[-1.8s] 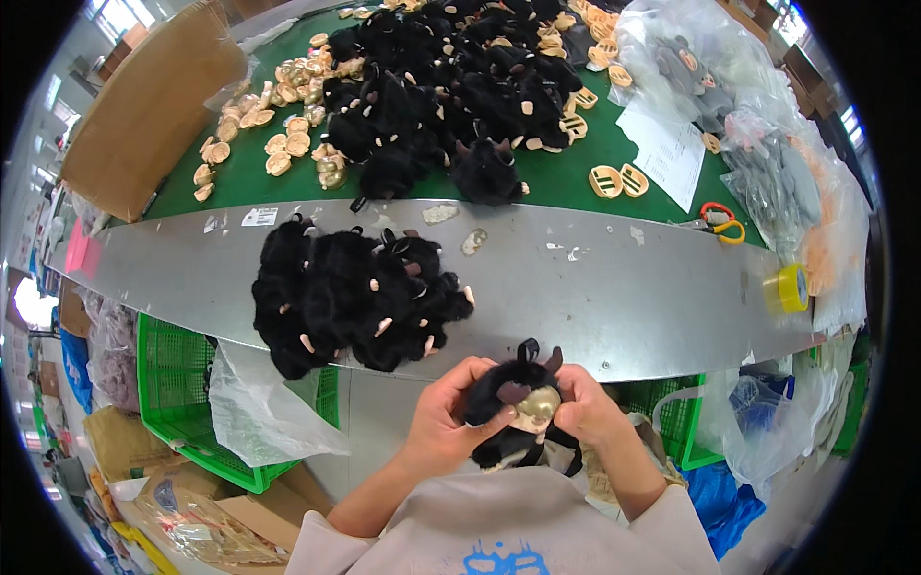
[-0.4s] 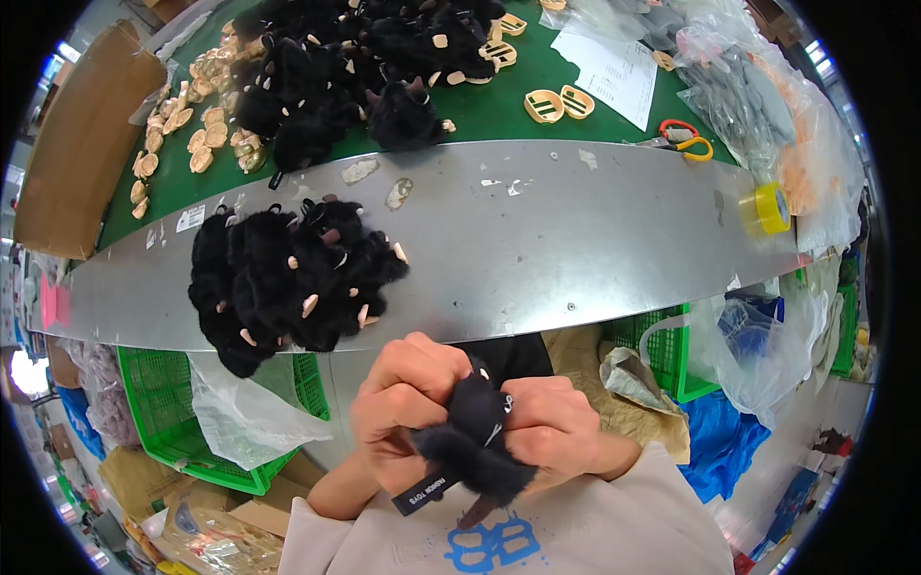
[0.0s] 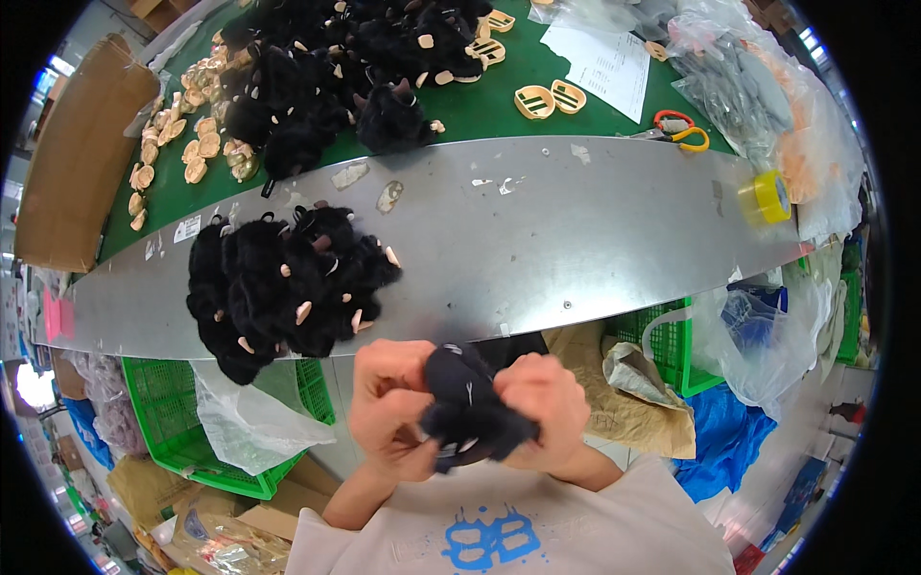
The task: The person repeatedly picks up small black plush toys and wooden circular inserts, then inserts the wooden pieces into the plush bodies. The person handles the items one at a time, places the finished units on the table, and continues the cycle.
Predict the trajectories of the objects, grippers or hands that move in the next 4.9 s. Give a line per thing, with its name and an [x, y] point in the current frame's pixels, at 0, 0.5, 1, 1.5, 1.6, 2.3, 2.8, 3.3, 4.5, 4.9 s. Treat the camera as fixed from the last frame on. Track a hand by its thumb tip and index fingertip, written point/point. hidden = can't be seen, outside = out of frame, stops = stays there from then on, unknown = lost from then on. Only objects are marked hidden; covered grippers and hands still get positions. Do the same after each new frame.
black plush toy with horns: [469, 410] [448, 410] [426, 382] [463, 361] [475, 356] [433, 342] [403, 350] [417, 360] [422, 397] [417, 399]
beige slotted round insert: [534, 102] [534, 102] [534, 102] [534, 102] [534, 102] [534, 102] [539, 102] [467, 222] [426, 366] [434, 397]
left hand: [479, 421]/[442, 409] [467, 418]/[409, 402] [464, 381]/[390, 319] [455, 381]/[430, 331] [454, 392]/[429, 331] [416, 369]/[395, 337] [373, 378]/[365, 348] [383, 376]/[370, 329] [434, 392]/[424, 361] [457, 389]/[420, 360]
right hand: [477, 406]/[497, 389] [478, 388]/[484, 384] [467, 406]/[470, 379] [468, 380]/[457, 311] [474, 380]/[471, 307] [536, 124]/[557, 104] [533, 114]/[554, 92] [489, 241]/[467, 178] [469, 382]/[407, 356] [419, 346]/[441, 365]

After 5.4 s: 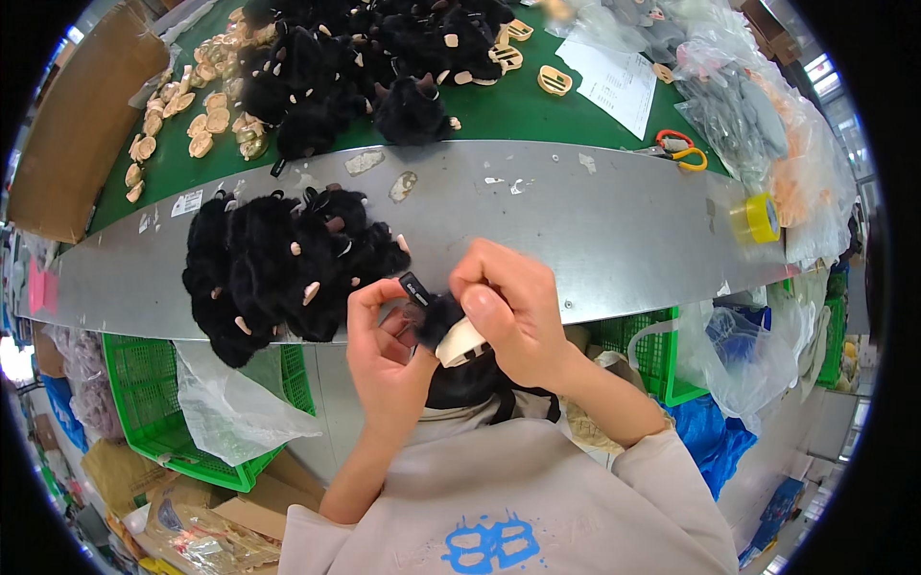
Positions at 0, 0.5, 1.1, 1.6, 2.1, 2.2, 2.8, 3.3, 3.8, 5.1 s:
black plush toy with horns: [453, 352] [453, 345] [464, 334] [475, 331] [472, 323] [451, 324] [315, 273] stops
black plush toy with horns: [412, 112] [412, 112] [412, 112] [412, 112] [412, 112] [412, 112] [412, 112] [412, 112] [412, 112] [527, 256]
beige slotted round insert: [463, 342] [494, 326] [503, 326] [520, 318] hidden hidden hidden hidden hidden hidden
gold domed doll face insert: hidden hidden hidden hidden hidden hidden hidden hidden [205, 100] [612, 307]
left hand: [444, 327]/[412, 294] [421, 339]/[427, 313] [470, 342]/[453, 345] [472, 342]/[463, 345] [469, 349]/[454, 355] [426, 338]/[407, 345] [213, 175]/[195, 158] [248, 140]/[249, 125] [215, 105]/[202, 119] [504, 222]/[478, 195]
right hand: [458, 300]/[469, 303] [463, 345]/[511, 337] [498, 279]/[479, 293] [528, 275]/[495, 304] [501, 244]/[508, 237] [464, 284]/[486, 249] [527, 296]/[526, 284] [522, 288]/[519, 287] [509, 281]/[507, 279] [578, 317]/[582, 282]

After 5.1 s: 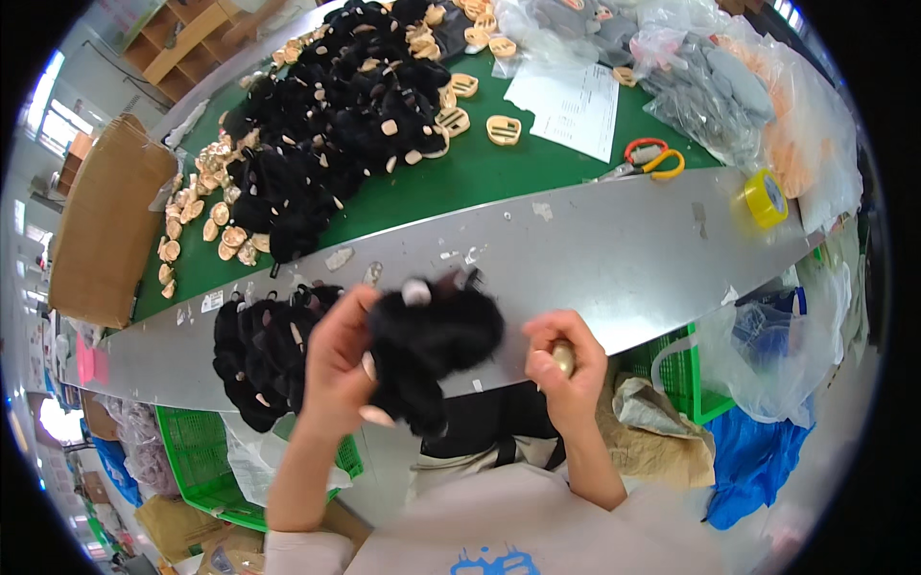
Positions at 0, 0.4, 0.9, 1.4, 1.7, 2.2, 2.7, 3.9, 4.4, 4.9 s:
black plush toy with horns: [424, 342] [447, 391] [444, 401] [423, 404] [419, 410] [422, 410] [418, 419] [416, 420] [417, 421] [413, 406]
gold domed doll face insert: [561, 358] [495, 384] [495, 371] [529, 395] [526, 412] [494, 445] [489, 430] [483, 424] [476, 425] [454, 390]
left hand: [400, 317]/[387, 293] [454, 395]/[437, 358] [416, 405]/[423, 370] [402, 421]/[412, 356] [391, 407]/[395, 361] [395, 398]/[403, 363] [420, 421]/[426, 393] [435, 426]/[425, 403] [432, 425]/[421, 404] [425, 411]/[400, 395]
right hand: [522, 375]/[528, 339] [456, 388]/[478, 372] [448, 376]/[468, 374] [512, 404]/[511, 349] [514, 418]/[514, 371] [465, 457]/[471, 408] [462, 433]/[461, 404] [477, 423]/[463, 402] [457, 427]/[458, 400] [431, 403]/[442, 363]

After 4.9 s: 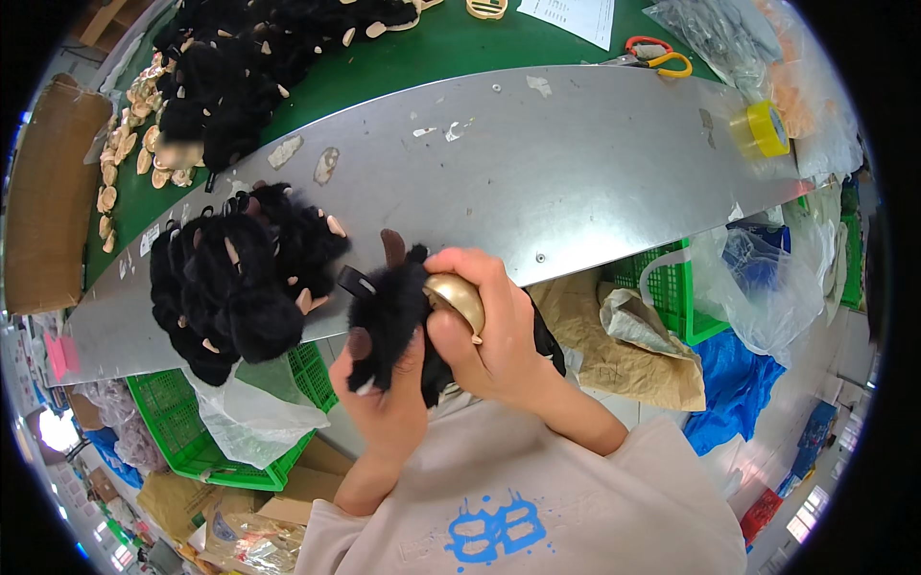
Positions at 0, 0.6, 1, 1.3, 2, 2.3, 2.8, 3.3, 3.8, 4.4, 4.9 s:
black plush toy with horns: [399, 328] [421, 339] [424, 343] [424, 336] [388, 329] [385, 324] [408, 316] [438, 387] [435, 379] [533, 283] [524, 472]
gold domed doll face insert: [455, 303] [473, 328] [465, 303] [470, 293] [443, 312] [434, 321] [466, 300] [485, 398] [475, 394] [575, 311] hidden
left hand: [413, 333]/[378, 314] [408, 341]/[418, 313] [422, 369]/[429, 315] [419, 358]/[426, 310] [422, 344]/[398, 292] [404, 319]/[388, 292] [428, 319]/[400, 303] [444, 397]/[418, 371] [438, 396]/[414, 369] [519, 293]/[517, 272] [510, 451]/[512, 448]
right hand: [424, 323]/[436, 265] [426, 354]/[452, 294] [431, 325]/[438, 284] [437, 313]/[440, 270] [430, 308]/[423, 274] [415, 343]/[426, 265] [416, 297]/[451, 237] [519, 402]/[443, 297] [503, 393]/[427, 338] [588, 330]/[536, 267] [560, 479]/[578, 477]

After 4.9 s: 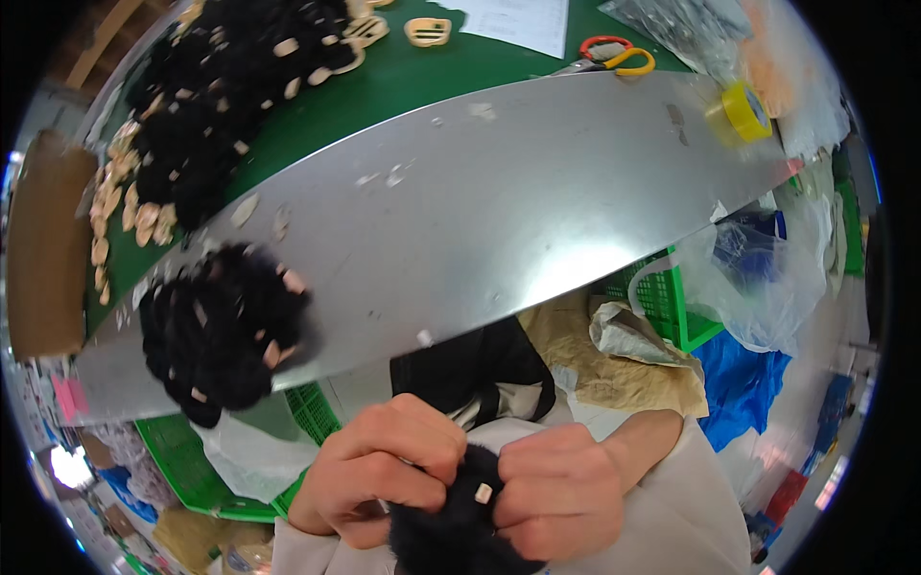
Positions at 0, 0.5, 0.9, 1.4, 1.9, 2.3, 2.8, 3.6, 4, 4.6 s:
black plush toy with horns: [458, 520] [390, 508] [407, 332] [407, 356] [375, 393] [352, 333] [352, 353] [356, 382] [354, 376] [362, 391]
beige slotted round insert: [427, 30] [427, 30] [427, 30] [427, 30] [427, 30] [425, 35] [320, 335] [336, 378] [361, 354] [378, 378]
left hand: [441, 502]/[440, 499] [385, 494]/[360, 479] [443, 357]/[378, 328] [403, 420]/[357, 306] [373, 389]/[347, 347] [335, 340]/[324, 305] [384, 351]/[353, 341] [329, 349]/[293, 332] [328, 374]/[337, 366] [331, 378]/[347, 343]
right hand: [498, 527]/[521, 524] [412, 532]/[417, 499] [429, 341]/[428, 312] [434, 389]/[434, 384] [399, 398]/[373, 353] [426, 49]/[432, 30] [311, 269]/[334, 278] [333, 358]/[367, 344] [349, 360]/[417, 351] [369, 406]/[348, 324]

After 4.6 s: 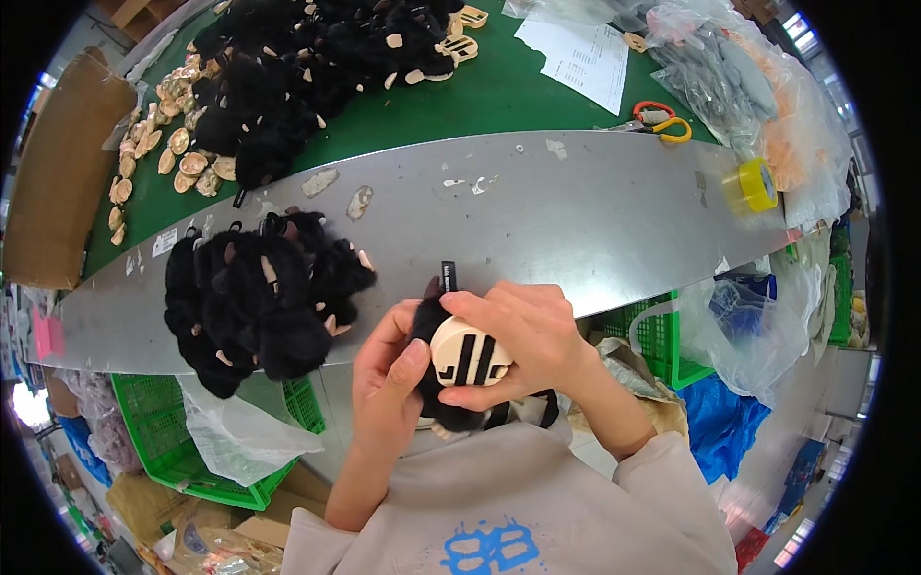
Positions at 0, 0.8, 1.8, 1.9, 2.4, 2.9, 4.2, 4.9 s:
black plush toy with horns: [281, 305] [281, 305] [281, 305] [281, 305] [281, 305] [281, 305] [281, 305] [300, 296]
black plush toy with horns: [443, 367] [438, 360] [441, 347] [434, 350] [453, 347] [481, 347] [382, 275] [334, 272]
bunch of black plush toys: [259, 298] [259, 298] [259, 298] [259, 298] [259, 298] [259, 298] [256, 291] [288, 282]
beige slotted round insert: [471, 352] [471, 347] [437, 324] [443, 326] [467, 335] [487, 343] hidden hidden
left hand: [420, 350]/[428, 322] [448, 369]/[432, 324] [451, 333]/[433, 337] [446, 335]/[431, 339] [440, 321]/[424, 327] [462, 326]/[447, 329] [192, 337]/[158, 321] [239, 310]/[203, 275]
right hand: [442, 383]/[450, 301] [441, 380]/[455, 304] [451, 314]/[435, 288] [439, 318]/[427, 299] [450, 296]/[443, 259] [475, 362]/[493, 324] [395, 255]/[399, 206] [323, 300]/[342, 254]

